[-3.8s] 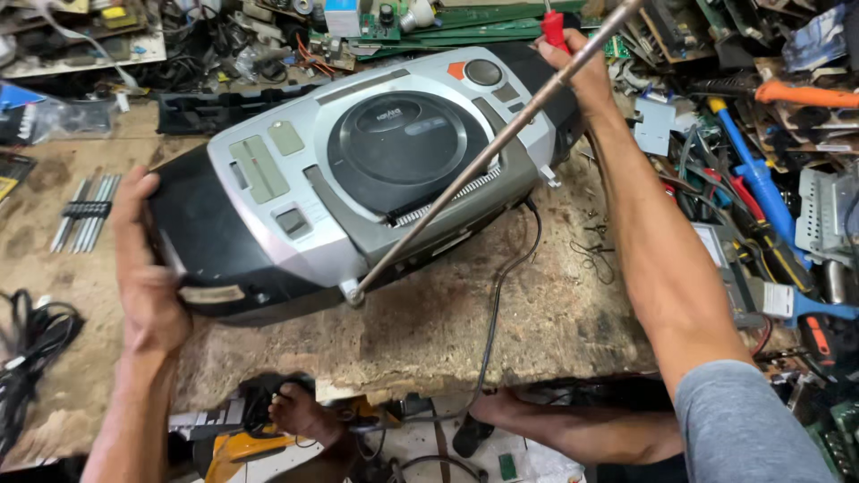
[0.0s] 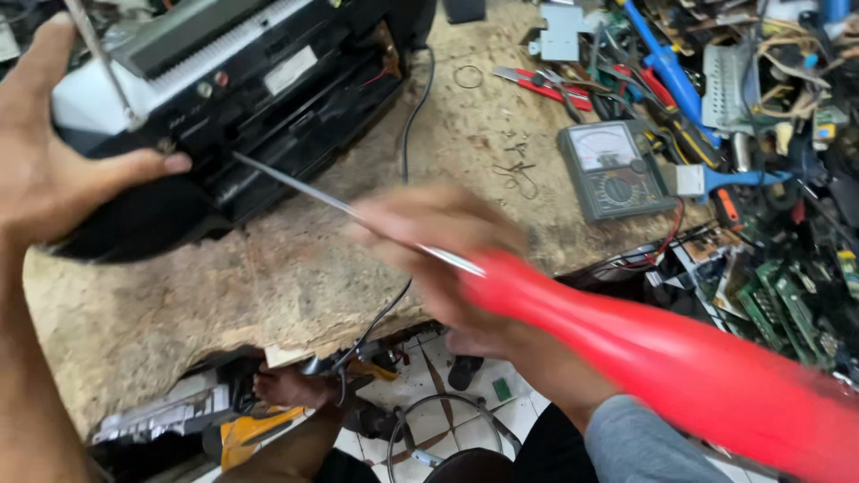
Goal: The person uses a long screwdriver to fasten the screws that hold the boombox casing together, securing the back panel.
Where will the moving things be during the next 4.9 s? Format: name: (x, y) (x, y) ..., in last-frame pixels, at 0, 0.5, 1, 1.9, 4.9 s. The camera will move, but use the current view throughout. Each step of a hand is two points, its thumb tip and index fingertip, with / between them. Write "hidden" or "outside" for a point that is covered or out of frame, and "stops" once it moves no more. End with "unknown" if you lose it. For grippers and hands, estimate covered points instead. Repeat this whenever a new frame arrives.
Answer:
silver and black boombox: (235, 114) (259, 129) (283, 143) (255, 184) hidden
long red-handled screwdriver: (517, 288) (747, 273) (708, 259) (724, 294) (476, 266)
right hand: (395, 259)/(381, 231) (715, 254)/(712, 255) (679, 246)/(675, 243) (717, 289)/(712, 281) (408, 248)/(399, 234)

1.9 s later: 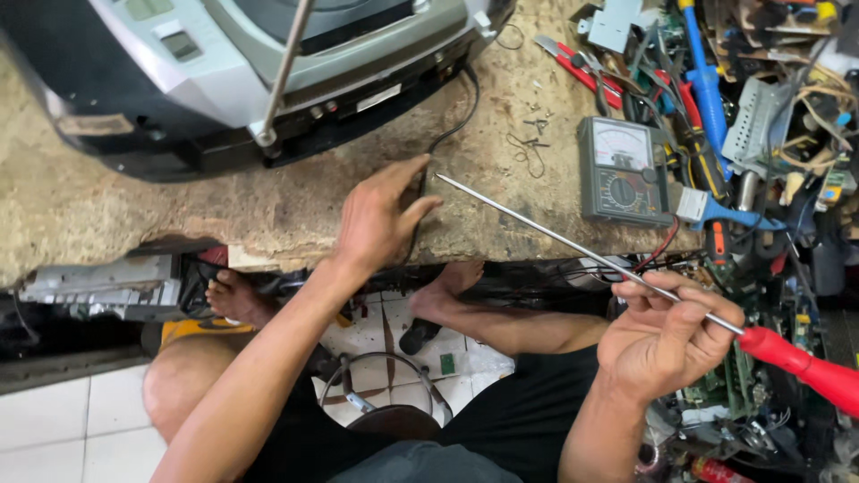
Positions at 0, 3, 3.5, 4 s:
silver and black boombox: (262, 67) hidden hidden outside
long red-handled screwdriver: (698, 311) (479, 191) (428, 162) (360, 94)
right hand: (694, 303)/(690, 297) (414, 153)/(408, 136) (360, 127)/(350, 109) (262, 64)/(248, 41)

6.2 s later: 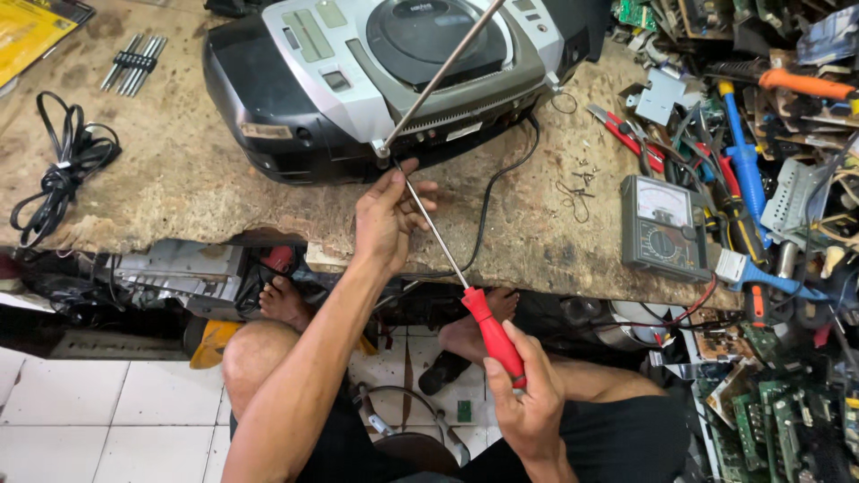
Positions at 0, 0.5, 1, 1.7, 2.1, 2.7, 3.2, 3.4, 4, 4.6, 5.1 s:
silver and black boombox: (400, 74) (400, 74) (400, 74) (400, 74) (400, 74) (395, 83) (386, 88) (384, 89) (387, 89) (404, 81) (411, 81)
left hand: (405, 174)/(416, 164) (412, 172)/(411, 172) (396, 167)/(407, 164) (408, 171)/(411, 176) (273, 11)/(282, 27) outside/(255, 24) outside/(268, 37) outside outside/(283, 14) outside/(278, 17) outside/(293, 42)
right hand: (494, 362)/(507, 326) (490, 355)/(504, 324) (489, 337)/(484, 312) (472, 342)/(488, 311) (482, 334)/(488, 307) (487, 328)/(493, 302) (493, 318)/(487, 303) (476, 330)/(487, 309) (484, 326)/(489, 301) (492, 319)/(485, 307) (480, 333)/(489, 304)

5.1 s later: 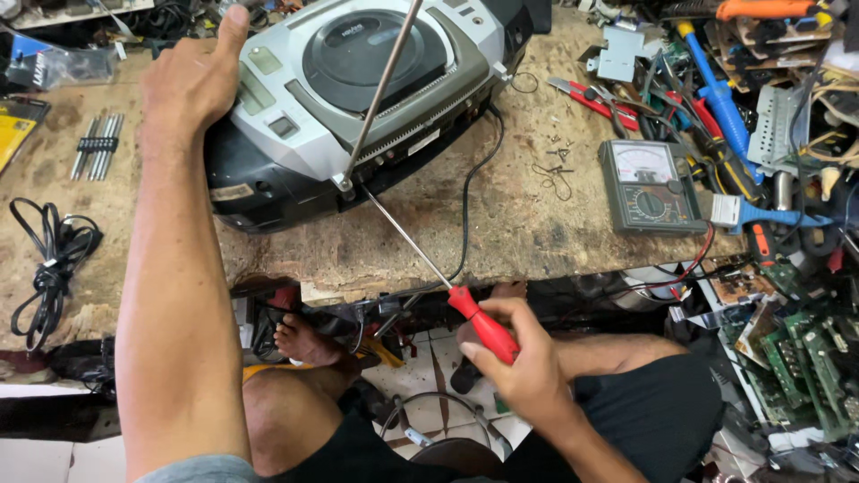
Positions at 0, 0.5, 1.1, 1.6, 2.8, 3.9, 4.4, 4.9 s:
silver and black boombox: (360, 101) (361, 95) (362, 97) (360, 94) (356, 91) (341, 93) stops
left hand: (242, 8)/(235, 91) (239, 4)/(239, 79) (242, 6)/(239, 64) (248, 10)/(245, 73) outside/(217, 30) outside/(270, 22) (327, 7)/(272, 26) (331, 15)/(272, 26)
right hand: (476, 336)/(480, 304) (480, 329)/(475, 303) (470, 337)/(476, 297) (475, 335)/(478, 303) (467, 329)/(474, 299) (481, 321)/(480, 292) (472, 318)/(468, 284) (470, 318)/(468, 284)

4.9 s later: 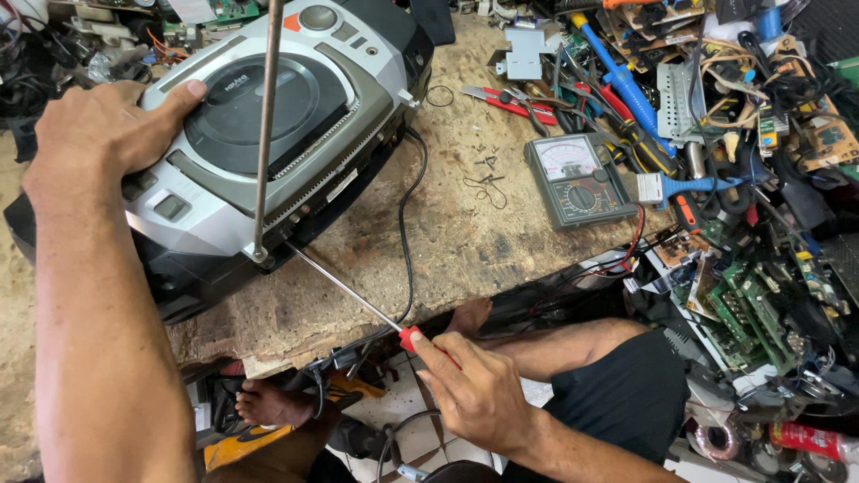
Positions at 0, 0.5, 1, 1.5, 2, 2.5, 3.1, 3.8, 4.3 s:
silver and black boombox: (235, 150) (234, 148) (238, 154) (236, 148) (245, 153) (241, 162) (247, 144) (251, 156) (243, 178)
long red-handled screwdriver: (387, 319) (385, 319) (389, 315) (384, 318) (387, 317) (383, 316) (391, 319) (392, 324) (538, 314)
left hand: (204, 76)/(141, 95) (206, 76)/(142, 89) (210, 83)/(148, 98) (206, 80)/(138, 99) (207, 80)/(143, 97) (197, 85)/(131, 102) (203, 81)/(138, 89) (177, 83)/(146, 95) (69, 297)/outside
right hand: (424, 369)/(413, 335) (423, 370)/(413, 335) (426, 368)/(416, 338) (439, 379)/(428, 349) (429, 371)/(417, 338) (428, 368)/(420, 339) (430, 372)/(425, 339) (442, 368)/(426, 338) (601, 396)/(576, 354)

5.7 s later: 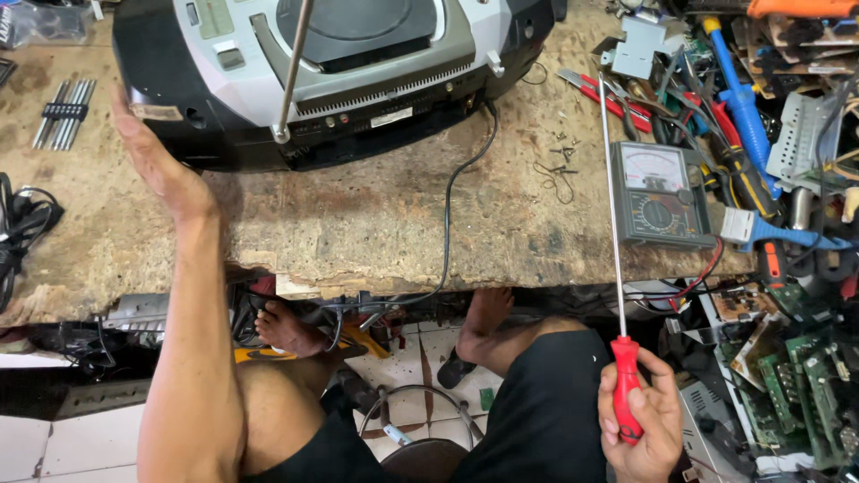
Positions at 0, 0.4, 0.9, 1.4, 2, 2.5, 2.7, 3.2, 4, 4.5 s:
long red-handled screwdriver: (619, 275) (620, 271) (626, 265) (627, 262) (627, 261) (584, 280) (522, 316) (471, 328) (511, 292) (478, 283)
small screw: hidden hidden hidden hidden hidden hidden hidden (336, 171) (330, 178) (305, 178)
left hand: (126, 133)/(111, 88) (305, 160)/(311, 143) (553, 154)/(550, 150) (556, 147)/(557, 143) (556, 130)/(548, 133) (516, 136)/(527, 126) (429, 161)/(431, 154) (339, 175)/(333, 168) (334, 179)/(332, 175) (306, 178)/(308, 179)
right hand: (636, 392)/(633, 352) (636, 391)/(633, 352) (643, 392)/(637, 354) (643, 389)/(638, 352) (644, 385)/(636, 346) (608, 407)/(617, 363) (564, 428)/(572, 381) (526, 428)/(531, 387) (583, 379)/(593, 344) (551, 361)/(557, 328)

